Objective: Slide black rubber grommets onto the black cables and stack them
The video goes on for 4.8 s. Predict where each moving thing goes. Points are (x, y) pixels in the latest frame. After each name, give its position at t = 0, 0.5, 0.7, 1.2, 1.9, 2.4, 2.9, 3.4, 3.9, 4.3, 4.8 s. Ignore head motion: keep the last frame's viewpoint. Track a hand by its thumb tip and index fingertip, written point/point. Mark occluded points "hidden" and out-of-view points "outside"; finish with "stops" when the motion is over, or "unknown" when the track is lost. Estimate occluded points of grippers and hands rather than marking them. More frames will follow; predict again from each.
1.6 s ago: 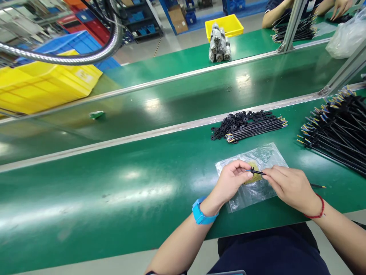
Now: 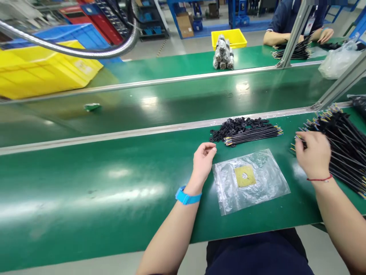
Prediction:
black cable with colored wire ends: hidden (257, 142) (258, 143) (291, 175) (280, 181) (282, 180) (279, 180) (279, 184) (277, 184) (329, 167) hidden
black rubber grommet: hidden hidden hidden hidden (240, 164) (240, 164) (243, 166) (249, 173) (256, 177) (301, 153) hidden
left hand: (216, 149)/(216, 147) (213, 149)/(216, 141) (213, 149)/(216, 147) (214, 149)/(217, 147) (241, 165)/(242, 162) (240, 164)/(240, 161) (243, 167)/(243, 164) (250, 176)/(248, 174) (250, 179)/(251, 166) (214, 150)/(212, 143) (215, 150)/(218, 141)
right hand: (294, 141)/(292, 136) (245, 144)/(245, 145) (248, 145)/(246, 145) (264, 172)/(257, 170) (264, 175)/(256, 170) (262, 176)/(255, 171) (262, 175)/(254, 171) (259, 177)/(255, 179) (262, 178)/(260, 181) (317, 139)/(321, 136) (247, 145)/(245, 143)

